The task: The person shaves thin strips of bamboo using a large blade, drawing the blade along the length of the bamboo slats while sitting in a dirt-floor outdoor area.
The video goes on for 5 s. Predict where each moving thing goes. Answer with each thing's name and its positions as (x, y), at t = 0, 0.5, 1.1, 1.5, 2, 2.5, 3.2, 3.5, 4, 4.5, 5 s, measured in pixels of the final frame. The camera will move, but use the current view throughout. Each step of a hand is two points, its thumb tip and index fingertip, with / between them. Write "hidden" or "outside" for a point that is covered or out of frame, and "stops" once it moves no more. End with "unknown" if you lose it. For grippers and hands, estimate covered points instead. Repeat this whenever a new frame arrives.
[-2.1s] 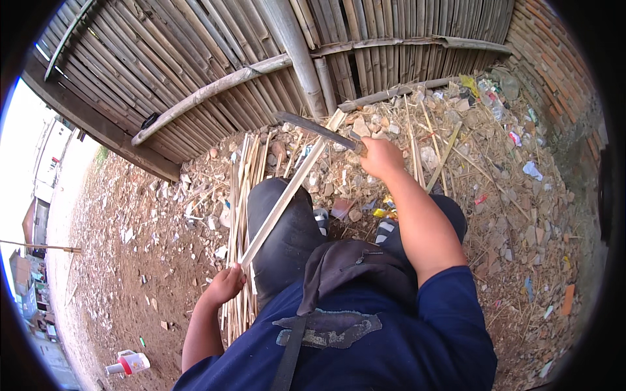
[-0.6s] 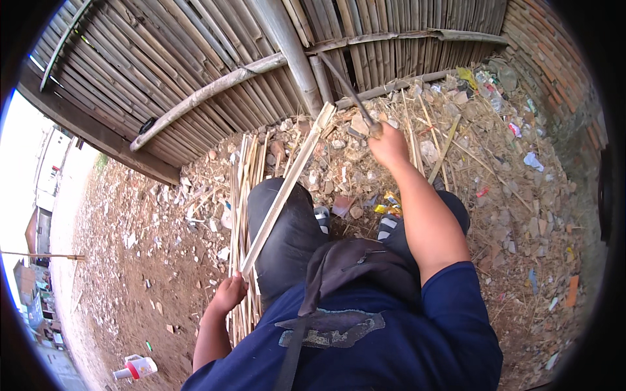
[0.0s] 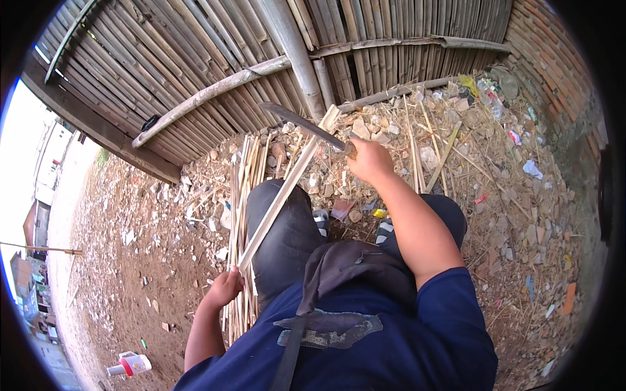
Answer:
large machete with wooden handle: (313, 128) (318, 137) (321, 135) (282, 185) (281, 195) (281, 195) (272, 194) (401, 94) (310, 130) (273, 200) (305, 139)
right hand: (353, 159)/(351, 152) (358, 157)/(358, 151) (359, 156)/(355, 143) (338, 160)/(331, 155) (332, 168)/(333, 163) (333, 170)/(330, 169) (326, 170)/(324, 168) (392, 138)/(397, 133) (347, 159)/(344, 151) (325, 176)/(323, 176) (349, 166)/(346, 149)

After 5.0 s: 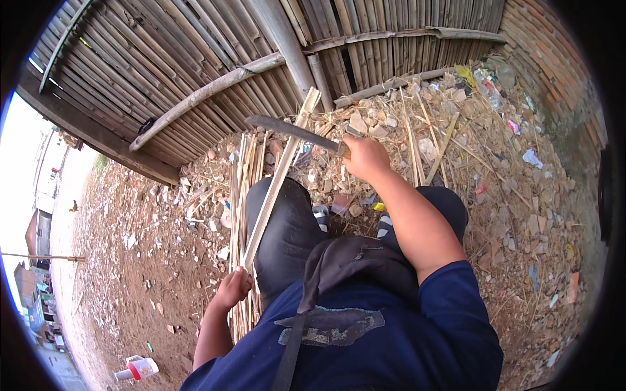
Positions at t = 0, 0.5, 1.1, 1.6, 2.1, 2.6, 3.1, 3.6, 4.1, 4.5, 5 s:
large machete with wooden handle: (302, 134) (287, 156) (320, 127) (322, 135) (290, 164) (291, 180) (287, 188) (302, 156) (311, 140) (292, 167) (310, 139)
left hand: (239, 267)/(249, 282) (246, 272)/(235, 275) (236, 271)/(228, 271) (232, 271)/(224, 269) (237, 266)/(228, 265) (236, 261)/(229, 264) (228, 265)/(223, 263) (226, 265)/(221, 263) (222, 267)/(216, 263) (226, 270)/(221, 267) (226, 274)/(220, 271)
right hand: (347, 159)/(344, 143) (340, 165)/(334, 154) (363, 152)/(360, 143) (358, 154)/(356, 148) (344, 172)/(339, 164) (347, 171)/(340, 164) (339, 180)/(334, 177) (349, 170)/(348, 162) (358, 162)/(358, 149) (339, 178)/(338, 170) (354, 164)/(355, 151)

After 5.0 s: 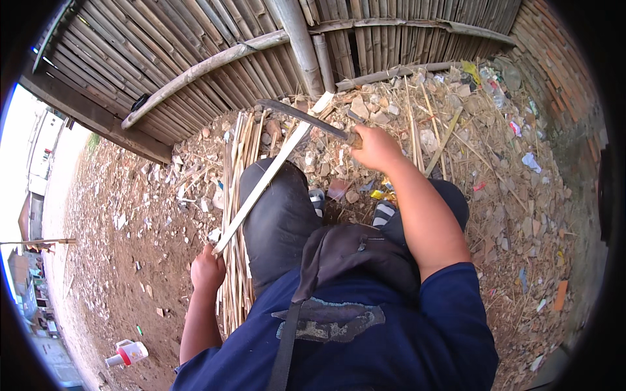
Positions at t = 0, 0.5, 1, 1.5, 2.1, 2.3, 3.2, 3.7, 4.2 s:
large machete with wooden handle: (313, 120) (312, 130) (317, 118) (282, 172) (294, 146) (290, 161) (313, 116) (316, 110) (316, 116)
left hand: (218, 257)/(211, 254) (214, 255)/(208, 254) (220, 256)/(213, 254) (222, 258)/(214, 256) (226, 257)/(218, 256) (227, 260)/(219, 260) (224, 255)/(217, 254) (224, 256)/(217, 253) (232, 251)/(220, 254)
right hand: (358, 149)/(359, 136) (356, 153)/(362, 146) (370, 144)/(371, 136) (335, 173)/(331, 167) (344, 162)/(340, 156) (344, 159)/(341, 153) (360, 147)/(358, 140) (363, 143)/(362, 136) (360, 144)/(360, 133)

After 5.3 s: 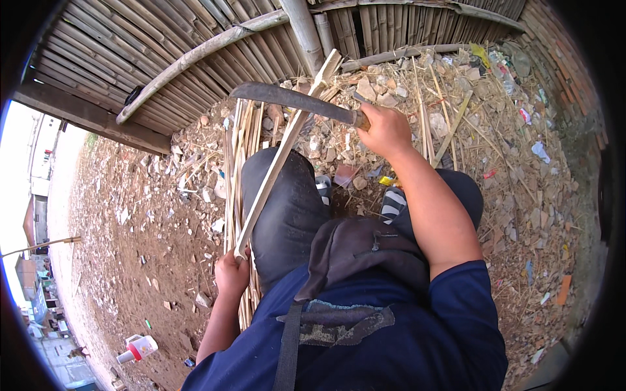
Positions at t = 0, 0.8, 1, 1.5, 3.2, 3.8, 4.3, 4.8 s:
large machete with wooden handle: (305, 103) (302, 106) (301, 109) (303, 105) (268, 172) (293, 97) (312, 89) (305, 119)
left hand: (247, 250)/(241, 254) (247, 251)/(243, 258) (248, 250)/(239, 259) (247, 254)/(241, 258) (247, 259)/(247, 265) (248, 261)/(248, 265) (241, 258)/(235, 265) (244, 261)/(242, 268)
right hand: (359, 127)/(363, 113) (360, 126)/(362, 114) (358, 130)/(360, 119) (364, 123)/(366, 112) (338, 149)/(335, 141) (348, 127)/(349, 121) (362, 122)/(361, 111) (352, 132)/(347, 123)

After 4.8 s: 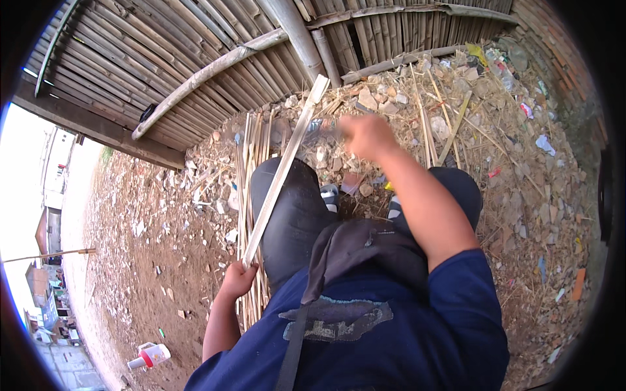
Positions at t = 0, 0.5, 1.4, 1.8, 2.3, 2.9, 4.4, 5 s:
large machete with wooden handle: (305, 131) (322, 80) (277, 169) (286, 158) (301, 123) (308, 135) (291, 173) (317, 119)
left hand: (255, 267)/(253, 273) (255, 269)/(254, 275) (257, 262)/(251, 267) (254, 255)/(243, 261) (237, 258)/(232, 257) (222, 261)/(217, 256) (233, 260)/(230, 255) (226, 262)/(221, 257)
right hand: (349, 140)/(344, 132) (355, 118)/(355, 111) (334, 161)/(332, 154) (344, 159)/(335, 149) (358, 139)/(349, 131) (361, 145)/(356, 141) (344, 164)/(339, 160) (370, 140)/(365, 128)

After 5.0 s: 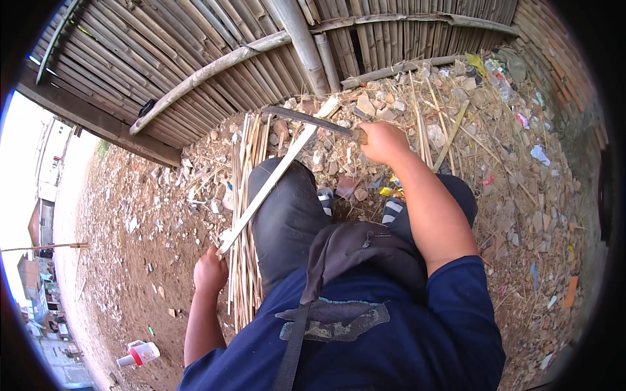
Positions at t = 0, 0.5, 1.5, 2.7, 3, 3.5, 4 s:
large machete with wooden handle: (316, 121) (316, 122) (284, 179) (284, 177) (318, 118) (283, 177) (320, 118)
right hand: (368, 144)/(363, 132) (362, 151)/(358, 145) (340, 172)/(337, 167) (340, 166)/(335, 162) (367, 142)/(365, 132) (338, 168)/(333, 164) (365, 147)/(367, 138)

